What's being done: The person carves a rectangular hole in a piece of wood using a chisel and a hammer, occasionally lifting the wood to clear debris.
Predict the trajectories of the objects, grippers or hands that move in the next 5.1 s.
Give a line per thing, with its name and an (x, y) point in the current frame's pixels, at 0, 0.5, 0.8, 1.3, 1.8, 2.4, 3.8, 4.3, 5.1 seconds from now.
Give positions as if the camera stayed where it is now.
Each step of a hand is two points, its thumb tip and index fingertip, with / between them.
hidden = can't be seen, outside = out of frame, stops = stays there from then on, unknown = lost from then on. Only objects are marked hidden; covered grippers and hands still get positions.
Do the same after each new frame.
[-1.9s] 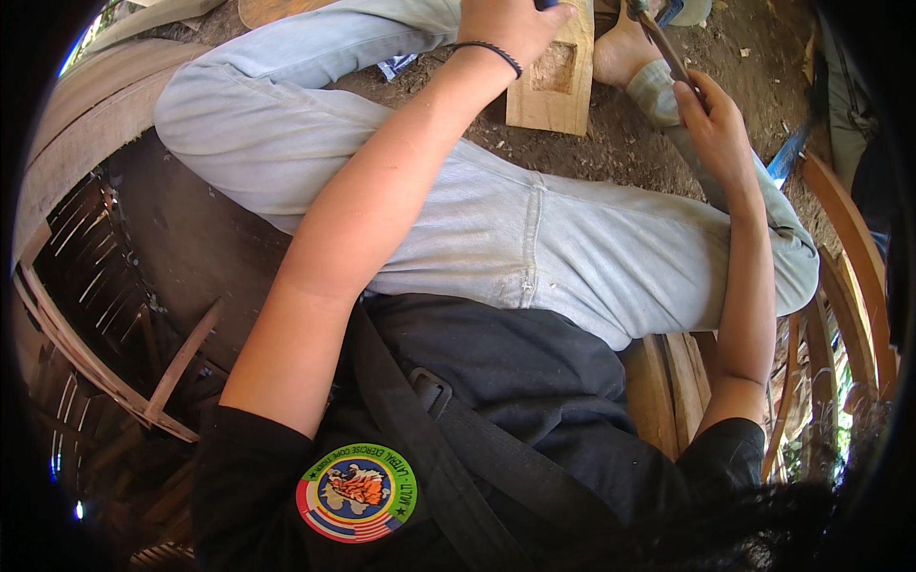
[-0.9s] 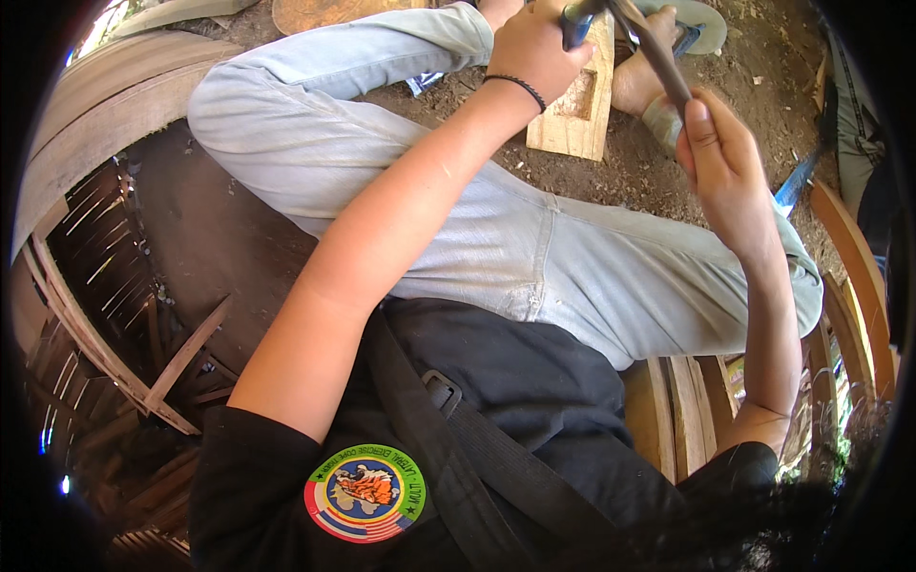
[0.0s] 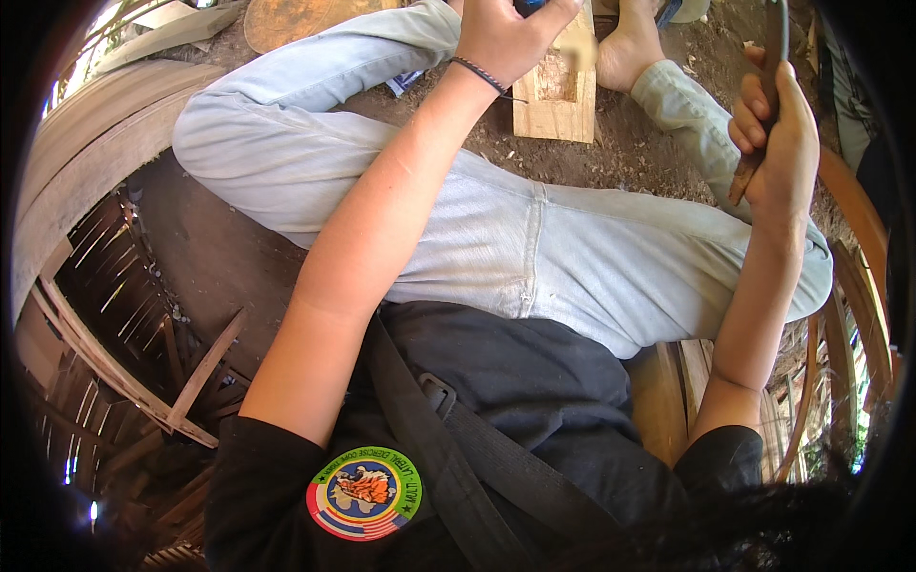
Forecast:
blue-handled chisel: (530, 6) (489, 24) (502, 21) (532, 25) (565, 44) (555, 21) (519, 17) (567, 15) (571, 22)
claw hammer: (774, 60) (776, 70) (753, 56) (729, 63) (735, 69) (704, 62) (723, 77) (694, 69) (744, 66)
left hand: outside outside outside outside (586, 23)/(563, 6) (586, 33)/(566, 10) outside (588, 37)/(564, 8) (599, 46)/(571, 22)
right hand: (781, 64)/(743, 48) (783, 62)/(744, 44) (762, 52)/(723, 37) (749, 48)/(715, 51) (751, 48)/(719, 51) (705, 71)/(679, 59) (724, 80)/(694, 74) (702, 99)/(678, 97) (764, 121)/(723, 99)

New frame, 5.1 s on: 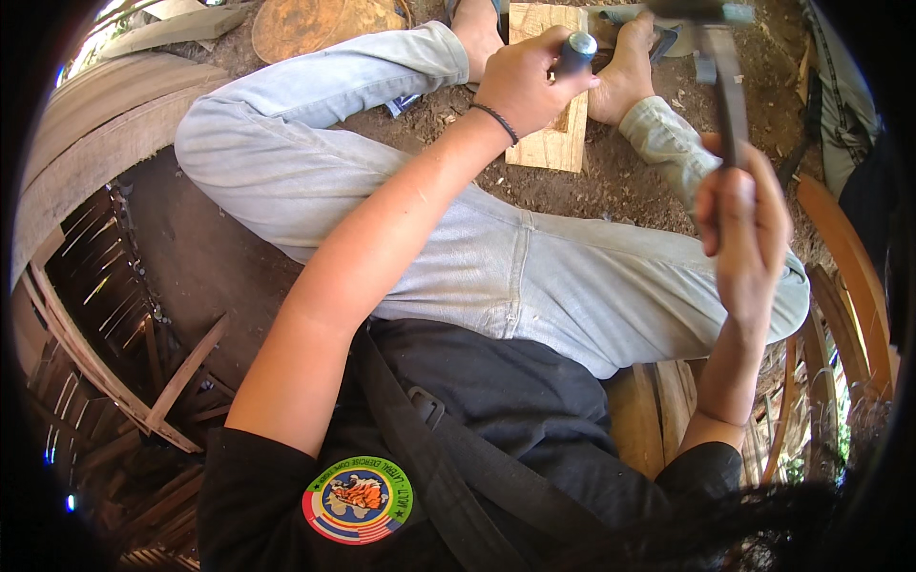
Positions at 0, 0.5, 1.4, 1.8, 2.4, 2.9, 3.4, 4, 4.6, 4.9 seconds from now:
blue-handled chisel: (572, 59) (575, 61) (510, 46) (525, 60) (556, 62) (567, 75) (480, 54) (518, 63) (522, 68) (543, 75)
claw hammer: (731, 114) (742, 132) (744, 141) (736, 139) (657, 139) (804, 150) (736, 113) (691, 100) (688, 101) (654, 107)
left hand: (597, 84)/(573, 59) (601, 87)/(571, 58) (493, 12)/(477, 10) (534, 41)/(521, 30) (577, 85)/(555, 60) (585, 92)/(570, 66) (485, 32)/(468, 27) (535, 62)/(525, 50) (542, 64)/(535, 57) (573, 94)/(550, 74)
right hand: (745, 166)/(709, 144) (709, 156)/(690, 163) (754, 137)/(724, 137) (752, 136)/(709, 133) (683, 171)/(665, 186) (699, 158)/(692, 171) (733, 119)/(706, 126) (691, 116)/(668, 133) (688, 118)/(666, 137) (679, 142)/(665, 154)

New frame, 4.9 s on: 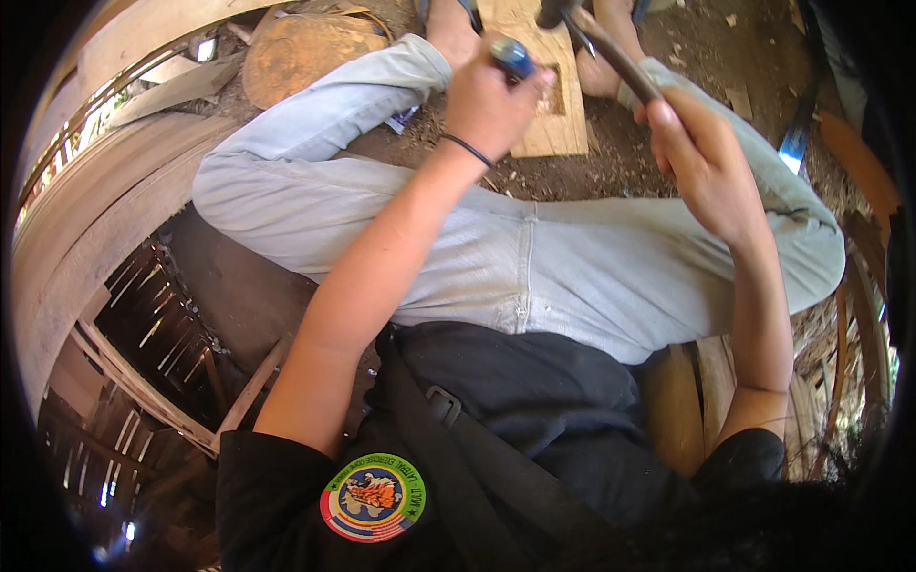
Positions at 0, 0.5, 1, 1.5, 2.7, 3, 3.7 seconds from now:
blue-handled chisel: (517, 64) (577, 60) (545, 82) (482, 34) (492, 42) stops
claw hammer: (627, 71) (832, 120) (703, 64) (750, 60) (723, 57) (716, 55) (711, 57)
left hand: (551, 77)/(524, 61) (611, 83)/(580, 59) (576, 89)/(553, 65) (504, 37)/(486, 22) (518, 42)/(502, 28) (517, 44)/(501, 28) (511, 35)/(493, 29)
right hand: (660, 103)/(654, 120) (766, 168)/(752, 158) (723, 92)/(709, 105) (755, 64)/(725, 75) (728, 65)/(699, 86) (720, 64)/(694, 87) (715, 65)/(690, 86)

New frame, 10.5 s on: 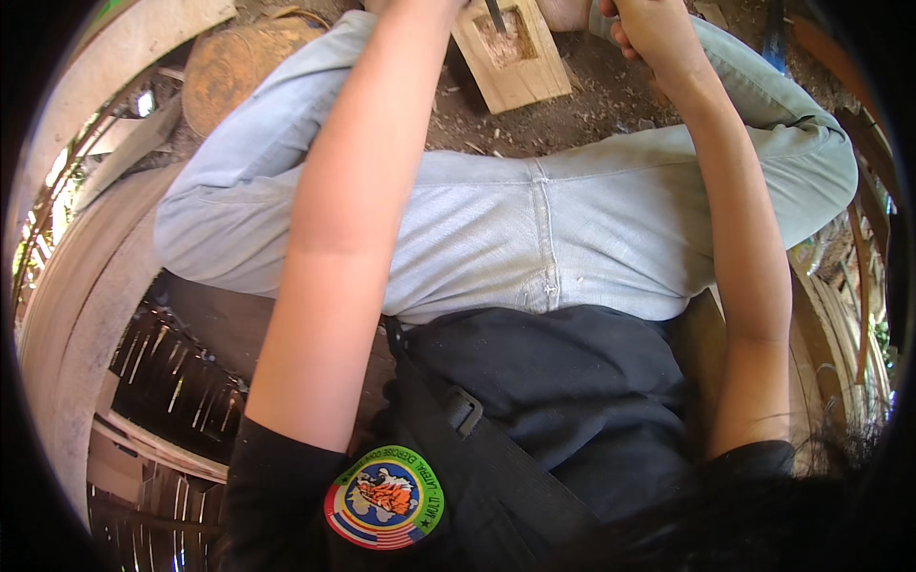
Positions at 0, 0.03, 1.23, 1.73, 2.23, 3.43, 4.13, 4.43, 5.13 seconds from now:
blue-handled chisel: (494, 11) (488, 8) (459, 7) outside outside outside outside outside outside
right hand: outside outside outside outside outside outside outside (604, 25)/(627, 25) outside

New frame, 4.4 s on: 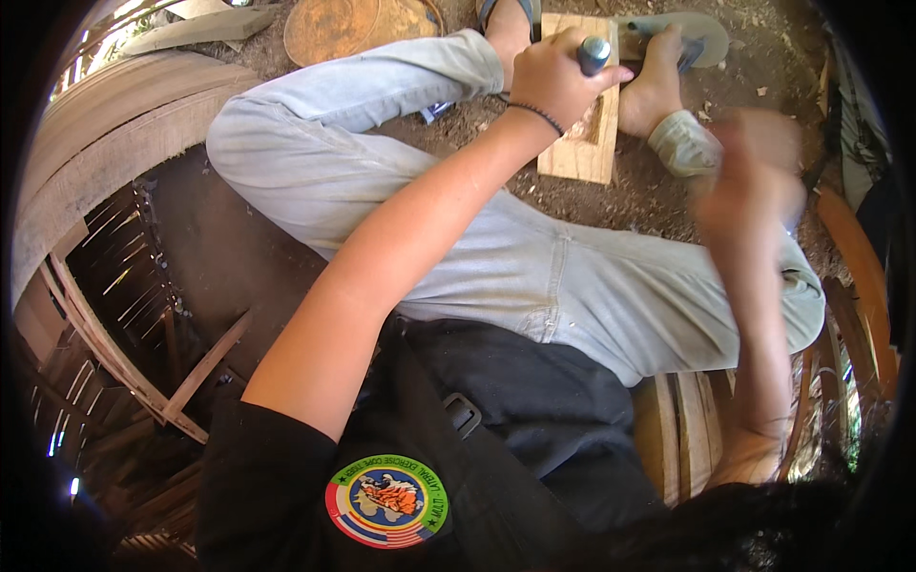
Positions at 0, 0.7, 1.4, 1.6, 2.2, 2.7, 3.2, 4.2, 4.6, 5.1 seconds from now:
blue-handled chisel: (590, 61) (560, 64) (547, 60) (538, 57) (541, 59) (565, 85) (569, 83) (653, 146) (660, 130) (655, 126)
claw hammer: (751, 143) (742, 107) (746, 108) (743, 112) (726, 107) (718, 105) (715, 107) (771, 133) (777, 139) (770, 163)
left hand: (621, 75)/(592, 60) (575, 12)/(545, 5) (552, 22)/(529, 33) (548, 12)/(532, 28) (563, 65)/(548, 45) (566, 64)/(572, 46) (574, 60)/(585, 49) (680, 153)/(690, 147) (682, 137)/(689, 131) (682, 135)/(692, 127)
right hand: (667, 150)/(682, 157) (739, 110)/(716, 118) (741, 111)/(717, 113) (737, 117)/(715, 120) (721, 112)/(701, 114) (711, 109)/(692, 117) (706, 110)/(691, 118) (765, 123)/(753, 121) (769, 131)/(757, 128) (768, 157)/(756, 150)

